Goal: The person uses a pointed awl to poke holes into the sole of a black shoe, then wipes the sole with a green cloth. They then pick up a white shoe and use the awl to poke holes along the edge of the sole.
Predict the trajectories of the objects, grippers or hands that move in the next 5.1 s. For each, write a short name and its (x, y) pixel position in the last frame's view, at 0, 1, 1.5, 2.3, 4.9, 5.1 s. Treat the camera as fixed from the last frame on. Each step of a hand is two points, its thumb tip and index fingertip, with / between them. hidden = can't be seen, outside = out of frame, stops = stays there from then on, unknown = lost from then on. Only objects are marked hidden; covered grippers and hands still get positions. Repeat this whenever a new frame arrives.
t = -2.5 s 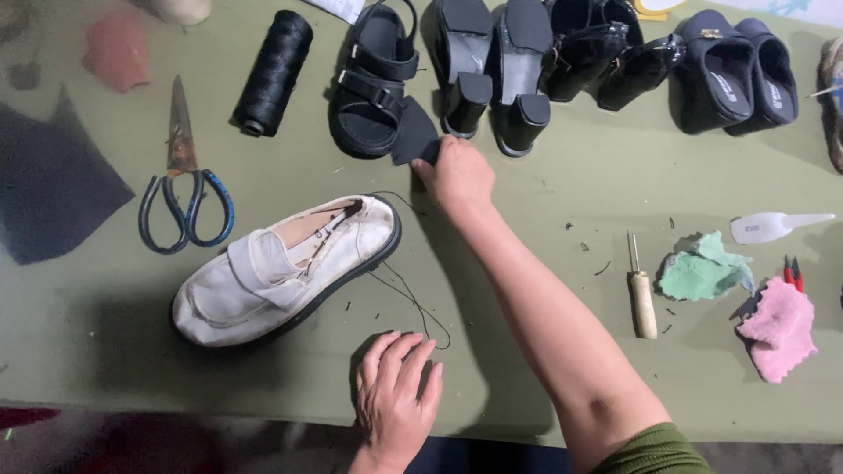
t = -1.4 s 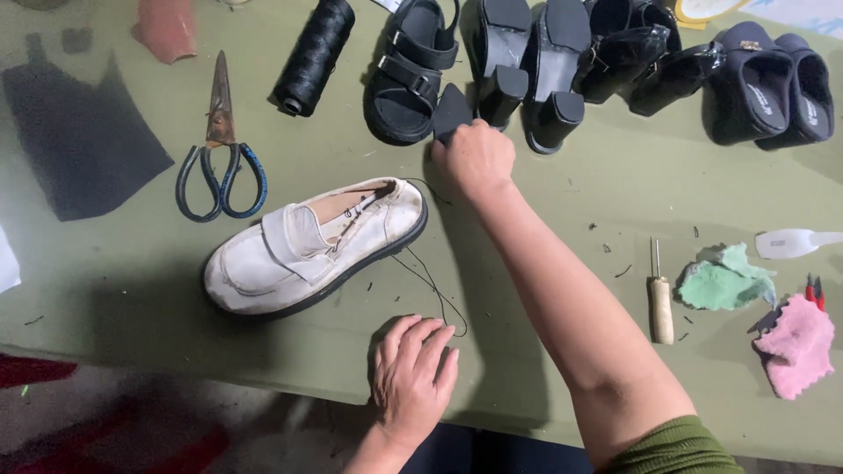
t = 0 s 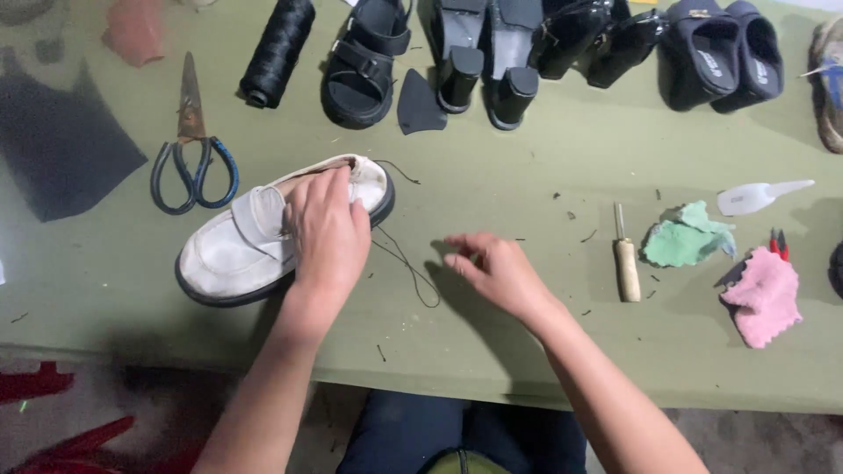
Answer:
white loafer with black sole: (279, 233) (292, 222) (253, 200) (320, 177) (456, 281) (456, 283)
strand of black thread: (411, 270) (411, 270) (369, 216) (590, 143) (569, 259) (569, 259)
left hand: (356, 204)/(346, 169) (317, 179)/(304, 210) (221, 156)/(233, 159) (304, 167)/(306, 183) (513, 282)/(520, 302) (519, 283)/(525, 302)
right hand: (451, 263)/(447, 243) (490, 273)/(487, 249) (294, 252)/(301, 245) (703, 133)/(702, 156) (829, 424)/(831, 431) (725, 349)/(739, 342)

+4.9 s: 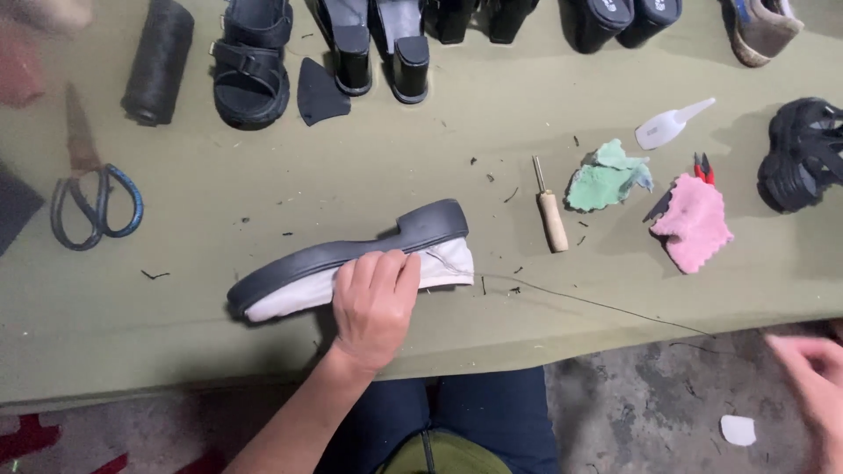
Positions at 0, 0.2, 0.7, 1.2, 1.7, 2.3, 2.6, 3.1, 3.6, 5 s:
white loafer with black sole: (353, 261) (354, 263) (342, 253) (330, 229) (346, 220) (345, 220) (344, 221) (343, 223) (343, 222) (333, 229)
wooden-handled awl: (551, 211) (551, 211) (551, 191) (461, 282) (409, 228) (407, 225) (403, 223) (403, 225) (403, 225) (410, 238)
left hand: (395, 251)/(408, 270) (402, 252)/(411, 269) (402, 250)/(406, 251) (366, 198)/(377, 192) (361, 174)/(374, 173) (371, 184)/(375, 173) (371, 182)/(376, 174) (370, 179)/(371, 171) (370, 179)/(371, 170) (363, 199)/(379, 196)
right hand: (749, 332)/(753, 338) (639, 279)/(656, 270) (546, 211)/(564, 190) (462, 297)/(452, 260) (411, 246)/(412, 220) (410, 234)/(407, 209) (406, 235)/(401, 208) (406, 239)/(402, 212) (405, 236)/(402, 210) (408, 250)/(410, 216)

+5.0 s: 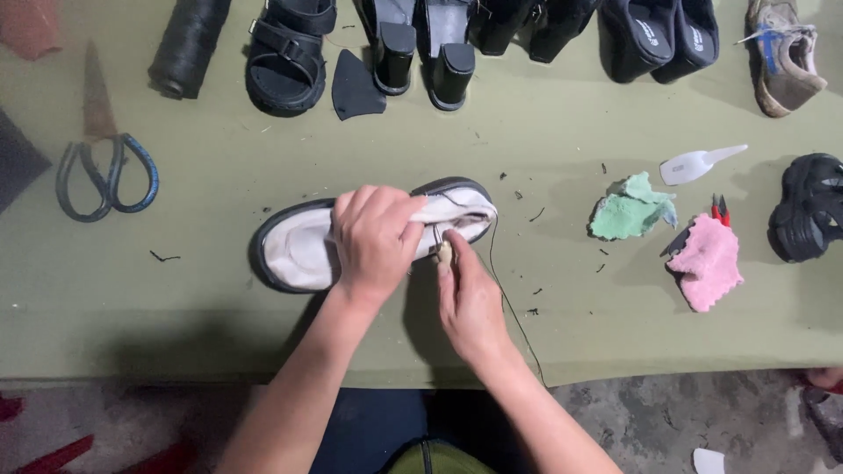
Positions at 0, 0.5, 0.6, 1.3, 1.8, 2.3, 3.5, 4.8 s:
white loafer with black sole: (374, 237) (390, 261) (391, 268) (397, 270) (399, 269) (401, 271) (399, 265) (393, 266)
wooden-handled awl: (445, 253) (452, 301) (454, 308) (459, 296) (459, 297) (463, 300) (453, 308) (453, 318)
strand of black thread: (511, 309) (511, 309) (511, 309) (511, 309) (511, 309) (511, 309) (511, 309) (506, 282)
left hand: (409, 209)/(425, 208) (446, 279)/(453, 276) (448, 287)/(454, 283) (455, 300)/(462, 284) (456, 298)/(464, 280) (464, 299)/(465, 280) (451, 273)/(459, 269) (454, 276)/(458, 273)
right hand: (446, 266)/(450, 231) (452, 313)/(462, 305) (451, 311)/(456, 304) (453, 309)/(454, 310) (454, 309)/(447, 320) (458, 305)/(450, 322) (441, 319)/(462, 330) (496, 287)/(500, 277)

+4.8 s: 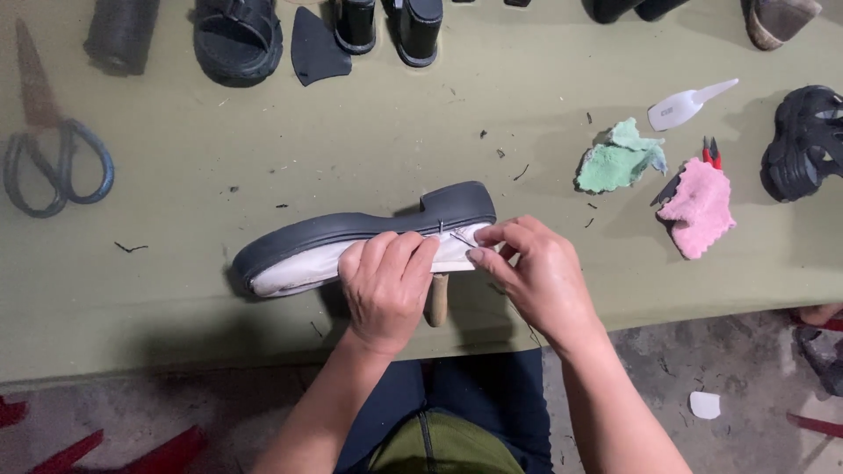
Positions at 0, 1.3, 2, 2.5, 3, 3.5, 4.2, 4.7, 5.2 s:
strand of black thread: (472, 245) (506, 269) (501, 290) (500, 296) (496, 285) (494, 282) (499, 285) stops
right hand: (477, 252)/(481, 242) (438, 197)/(445, 195) (456, 205)/(466, 216) (466, 233)/(475, 237) (452, 222)/(453, 221) (456, 198)/(455, 198) (464, 233)/(470, 238) (454, 201)/(476, 205) (429, 196)/(437, 196)

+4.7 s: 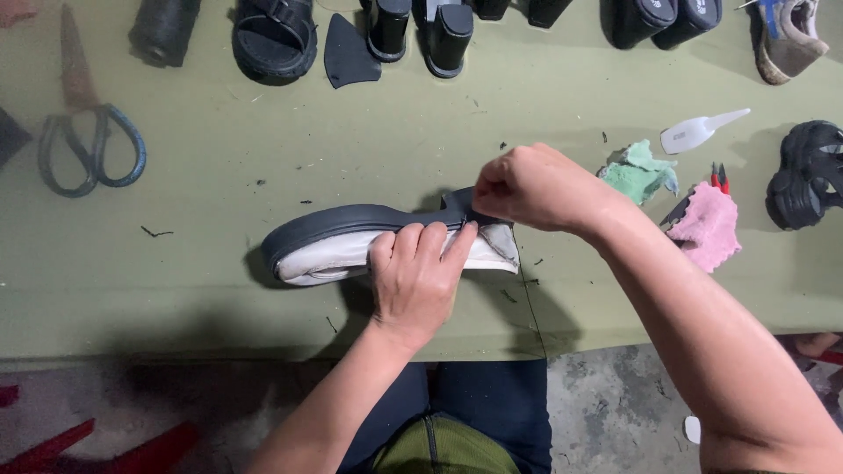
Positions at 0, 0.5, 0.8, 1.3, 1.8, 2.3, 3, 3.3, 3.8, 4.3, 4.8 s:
white loafer with black sole: (389, 238) (389, 237) (388, 237) (383, 238) (386, 235) (387, 233) (398, 232) (403, 230) (411, 229) (410, 230) (400, 226)
strand of black thread: (526, 284) (525, 285) (525, 287) (524, 304) (512, 292) (488, 256) (503, 277) (485, 237) (439, 326) (481, 276) (478, 227)
left hand: (458, 243)/(471, 229) (467, 238)/(461, 239) (458, 242)/(463, 239) (449, 244)/(461, 234) (468, 236)/(464, 229) (456, 240)/(467, 228) (463, 222)/(478, 231) (466, 232)/(482, 245) (473, 236)/(481, 237) (477, 246)/(480, 241) (474, 275)/(468, 242)
right hand: (478, 204)/(499, 210) (453, 198)/(460, 200) (446, 212)/(448, 213) (471, 228)/(482, 234) (494, 256)/(501, 259) (506, 271)/(508, 268) (528, 313)/(531, 313) (494, 340)/(500, 340) (421, 387)/(429, 387) (486, 295)/(482, 300) (441, 289)/(454, 292)

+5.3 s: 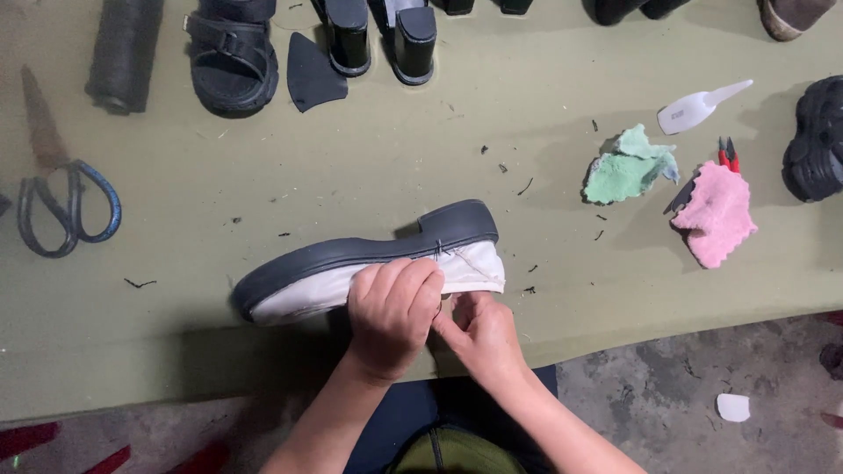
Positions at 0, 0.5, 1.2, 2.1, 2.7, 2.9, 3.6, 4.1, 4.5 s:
white loafer with black sole: (367, 263) (365, 265) (363, 259) (362, 237) (358, 231) (357, 231) (357, 232) (357, 231) (358, 250)
wooden-handled awl: (439, 311) (435, 325) (442, 335) (451, 291) (430, 259) (428, 257) (426, 256) (421, 250) (434, 258)
strand of black thread: (449, 255) (448, 259) (443, 295) (419, 251) (401, 211) (400, 209) (400, 206) (398, 196) hidden
left hand: (450, 321)/(436, 275) (420, 271)/(435, 277) (415, 261)/(430, 267) (389, 194)/(394, 188) (391, 181)/(394, 173) (394, 181)/(396, 173) (391, 181)/(397, 170) (389, 183)/(397, 174) (410, 223)/(424, 221)
right hand: (432, 314)/(455, 317) (430, 322)/(435, 326) (432, 343)/(444, 337) (443, 287)/(440, 270) (421, 253)/(423, 230) (419, 252)/(420, 231) (418, 251)/(418, 229) (415, 247)/(416, 222) (428, 268)/(437, 244)

